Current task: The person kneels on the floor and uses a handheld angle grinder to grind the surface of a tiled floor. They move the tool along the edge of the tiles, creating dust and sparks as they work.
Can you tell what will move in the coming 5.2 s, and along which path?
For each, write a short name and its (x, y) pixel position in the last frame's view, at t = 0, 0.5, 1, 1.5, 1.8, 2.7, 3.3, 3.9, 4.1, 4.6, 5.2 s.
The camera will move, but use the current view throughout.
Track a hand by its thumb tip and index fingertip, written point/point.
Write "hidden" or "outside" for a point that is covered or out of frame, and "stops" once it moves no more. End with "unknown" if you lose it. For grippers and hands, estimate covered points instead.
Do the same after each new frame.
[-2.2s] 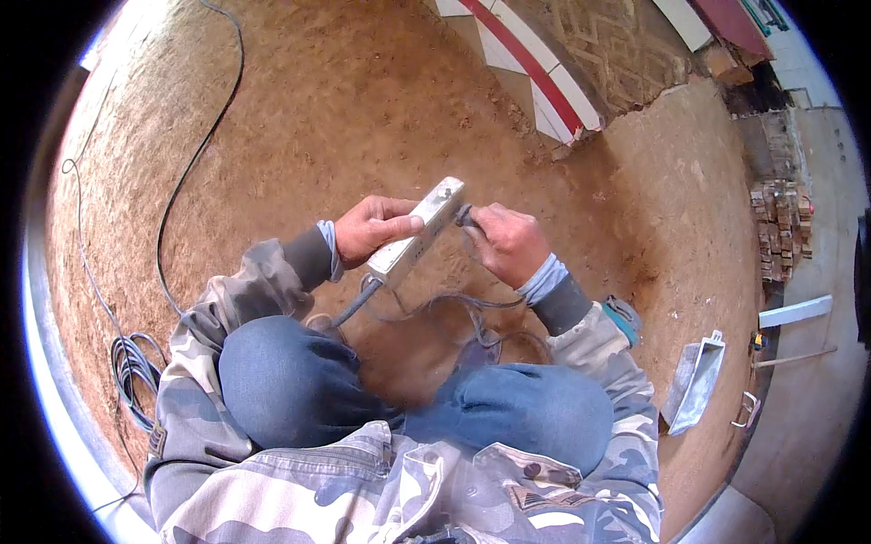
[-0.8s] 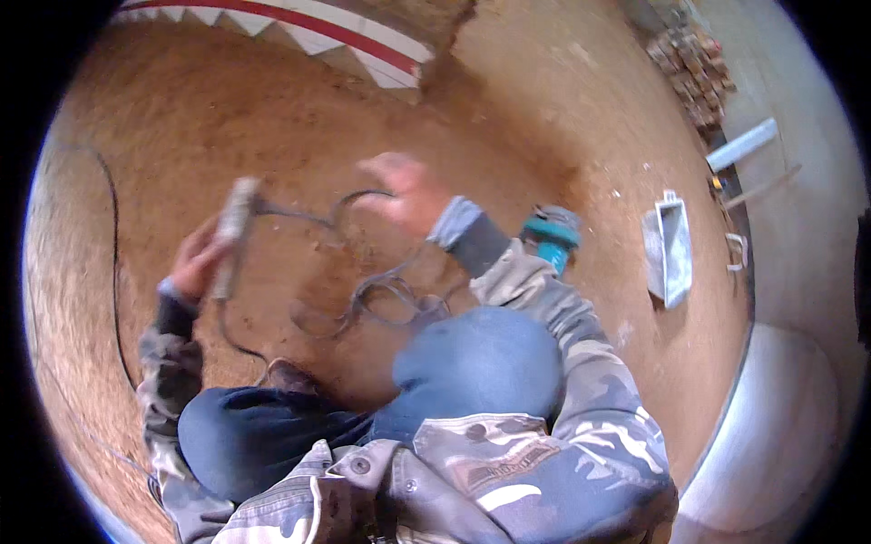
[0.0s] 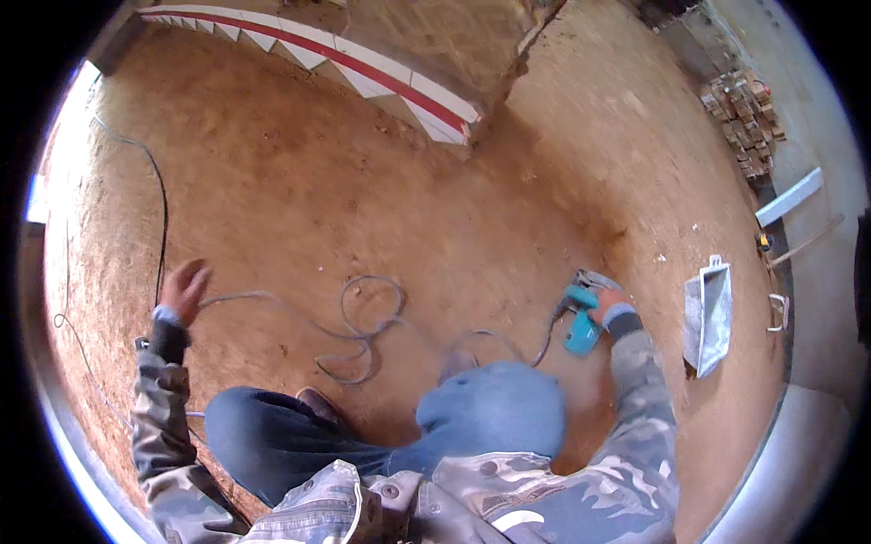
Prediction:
teal handheld tile grinder: (585, 310) (511, 180) (379, 157) (398, 154) (395, 132) (348, 103) (293, 87) (340, 82) (358, 122) (394, 142) (407, 147)
grey power cord with plug: (365, 324) (365, 324) hidden hidden hidden (310, 226) (255, 142) (272, 136) (298, 102) (333, 129) (337, 135)
left hand: (202, 275)/(201, 264) (511, 199)/(488, 212) (408, 188)/(406, 191) (412, 204)/(403, 200) (390, 160)/(382, 175) (290, 75)/(274, 108) (307, 139)/(311, 156) (355, 122)/(344, 137) (362, 149)/(351, 159) (397, 160)/(389, 166) (410, 162)/(396, 170)
right hand: (590, 315)/(599, 299) (495, 231)/(505, 211) (374, 266)/(390, 250) (402, 212)/(392, 194) (370, 192)/(368, 178) (327, 202)/(345, 208) (283, 199)/(300, 199) (310, 208)/(311, 201) (361, 199)/(347, 179) (371, 181)/(364, 170) (383, 179)/(376, 166)

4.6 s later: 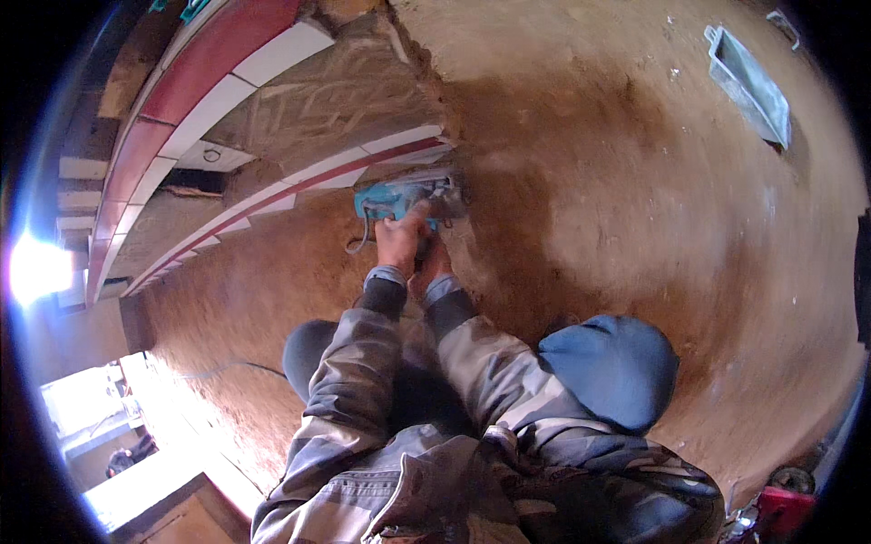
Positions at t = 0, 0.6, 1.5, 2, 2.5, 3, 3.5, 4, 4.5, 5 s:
teal handheld tile grinder: (407, 199) (418, 190) (409, 191) (422, 186) (406, 190) (411, 188) (404, 191) (414, 186) stops
grey power cord with plug: (358, 242) (362, 240) (355, 246) (365, 242) (352, 251) (355, 248) (346, 251) (356, 244) (392, 312) (397, 307)
left hand: (422, 207)/(421, 216) (432, 198)/(430, 213) (422, 193)/(422, 213) (434, 186)/(435, 203) (415, 190)/(417, 210) (419, 186)/(422, 205) (405, 183)/(411, 204) (418, 175)/(421, 192) (413, 172)/(415, 190) (415, 172)/(413, 178)
right hand: (422, 230)/(409, 227) (428, 218)/(414, 215) (423, 216)/(410, 213) (431, 213)/(418, 209) (421, 216)/(406, 213) (416, 218)/(407, 213) (409, 216)/(403, 212) (409, 220)/(403, 221) (399, 221)/(397, 213) (403, 219)/(400, 208)

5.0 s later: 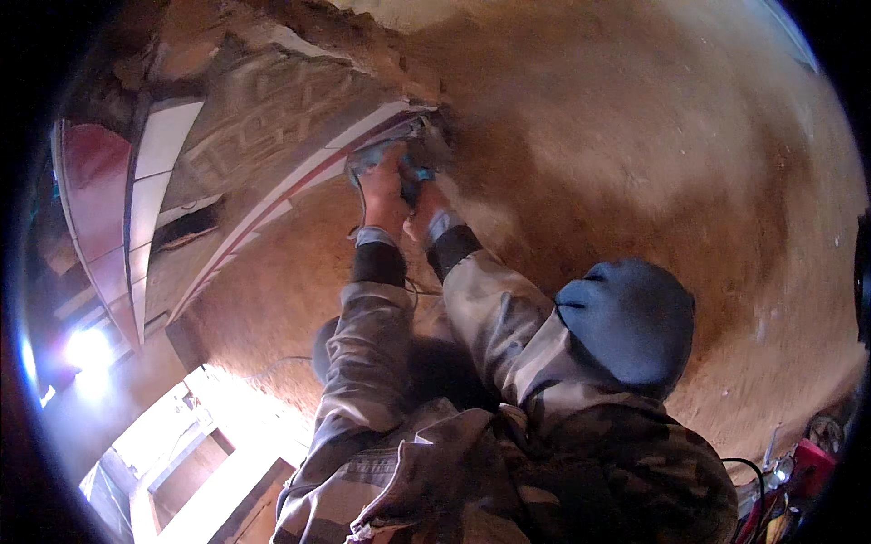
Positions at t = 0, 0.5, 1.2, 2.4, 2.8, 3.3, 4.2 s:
left hand: (398, 146)/(399, 152) (397, 145)/(401, 149) (398, 142)/(402, 150) (390, 139)/(396, 149) (386, 138)/(388, 146) (382, 140)/(382, 150) (384, 128)/(386, 136)
right hand: (404, 193)/(398, 181) (409, 205)/(409, 190) (410, 208)/(413, 188) (399, 209)/(412, 188) (395, 209)/(407, 188) (394, 215)/(408, 190) (394, 201)/(404, 186)

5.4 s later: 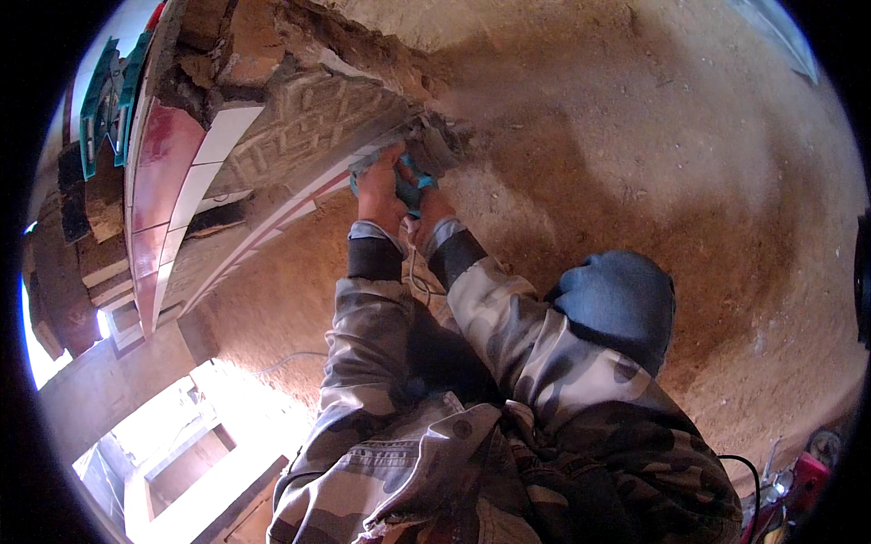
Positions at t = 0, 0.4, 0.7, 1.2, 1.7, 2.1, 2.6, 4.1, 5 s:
teal handheld tile grinder: (404, 160) (393, 171) (412, 154) (425, 140) (407, 151) (392, 163) (397, 157) (422, 166) (417, 174)
grey power cord with plug: (419, 284) (414, 291) (424, 278) (431, 267) (421, 276) (415, 287) hidden (424, 280) (431, 284)
left hand: (398, 146)/(397, 152) (388, 153)/(391, 161) (405, 136)/(401, 148) (421, 121)/(420, 128) (388, 139)/(392, 143) (374, 146)/(379, 149) (375, 141)/(378, 151) (417, 153)/(419, 161) (420, 161)/(420, 166)
right hand: (404, 226)/(419, 200) (393, 229)/(411, 206) (421, 191)/(419, 192) (418, 185)/(428, 176) (405, 187)/(398, 197) (406, 188)/(397, 203) (407, 187)/(399, 203) (430, 196)/(427, 208) (421, 216)/(427, 210)

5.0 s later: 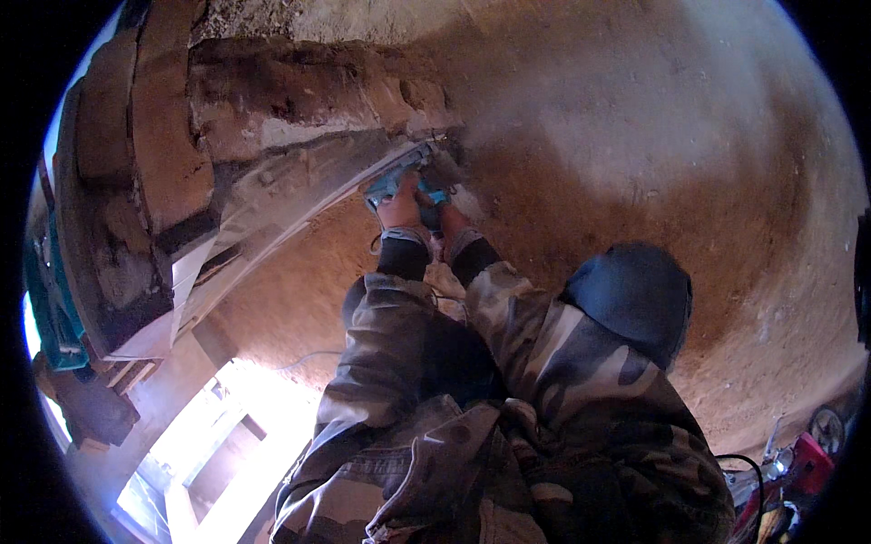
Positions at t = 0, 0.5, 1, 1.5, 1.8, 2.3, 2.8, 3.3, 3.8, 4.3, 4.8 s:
teal handheld tile grinder: (411, 180) (412, 183) (407, 180) (431, 205) (411, 227) (340, 231) (338, 213) (323, 214) (321, 211) stops
grey power cord with plug: (438, 292) (378, 243) (383, 248) (389, 254) (375, 280) (396, 305) (418, 330) stops
left hand: (412, 174)/(414, 178) (414, 178)/(416, 185) (409, 161)/(418, 159) (434, 193)/(441, 204) (413, 223)/(425, 240) (332, 252)/(350, 263) (323, 236)/(347, 253) (309, 224)/(333, 238) (302, 212)/(311, 214) (295, 210)/(310, 212) (293, 210)/(308, 218)
right hand: (421, 219)/(427, 208) (436, 199)/(427, 207) (438, 189)/(429, 208) (453, 223)/(446, 245) (430, 241)/(431, 261) (380, 228)/(377, 257) (375, 208)/(364, 229) (366, 212)/(365, 242) (359, 216)/(349, 241) (356, 212)/(346, 235) (356, 209)/(355, 239)

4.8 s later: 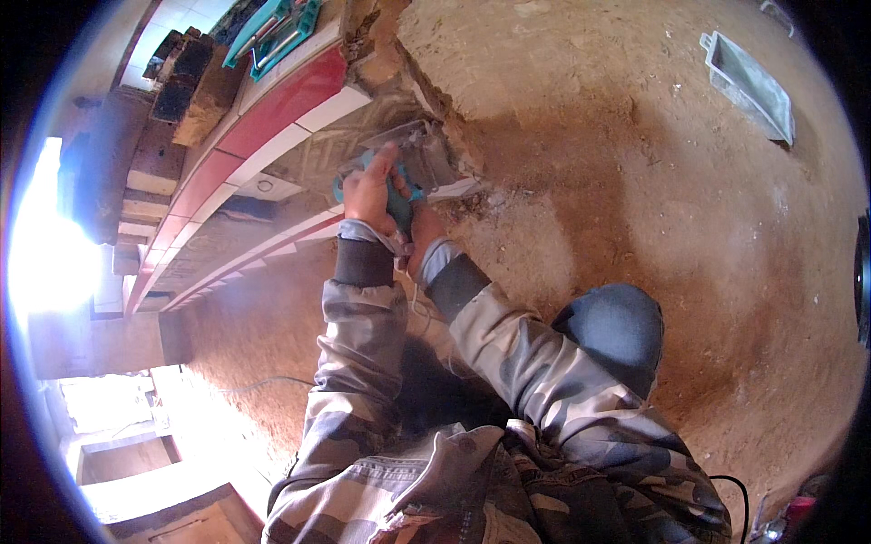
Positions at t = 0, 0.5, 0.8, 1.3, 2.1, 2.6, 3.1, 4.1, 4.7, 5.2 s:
teal handheld tile grinder: (391, 167) (390, 165) (389, 161) (399, 183) (391, 212) (409, 219) (449, 227) (424, 213) (417, 251) (428, 247)
grey power cord with plug: (421, 311) (422, 310) (421, 308) hidden hidden (367, 272) (392, 266) (378, 268) (373, 291) (378, 282)
left hand: (389, 146)/(391, 161) (388, 143)/(395, 163) (387, 137)/(397, 162) (398, 155)/(408, 170) (393, 211)/(406, 236) (417, 217)/(427, 241) (469, 225)/(469, 250) (443, 224)/(448, 238) (443, 248)/(443, 269) (450, 243)/(450, 266)
right hand: (407, 197)/(399, 215) (410, 192)/(395, 207) (407, 183)/(397, 210) (419, 207)/(405, 235) (420, 236)/(396, 238) (431, 246)/(414, 238) (477, 248)/(445, 248) (468, 240)/(441, 237) (444, 285)/(422, 283) (452, 270)/(425, 273)

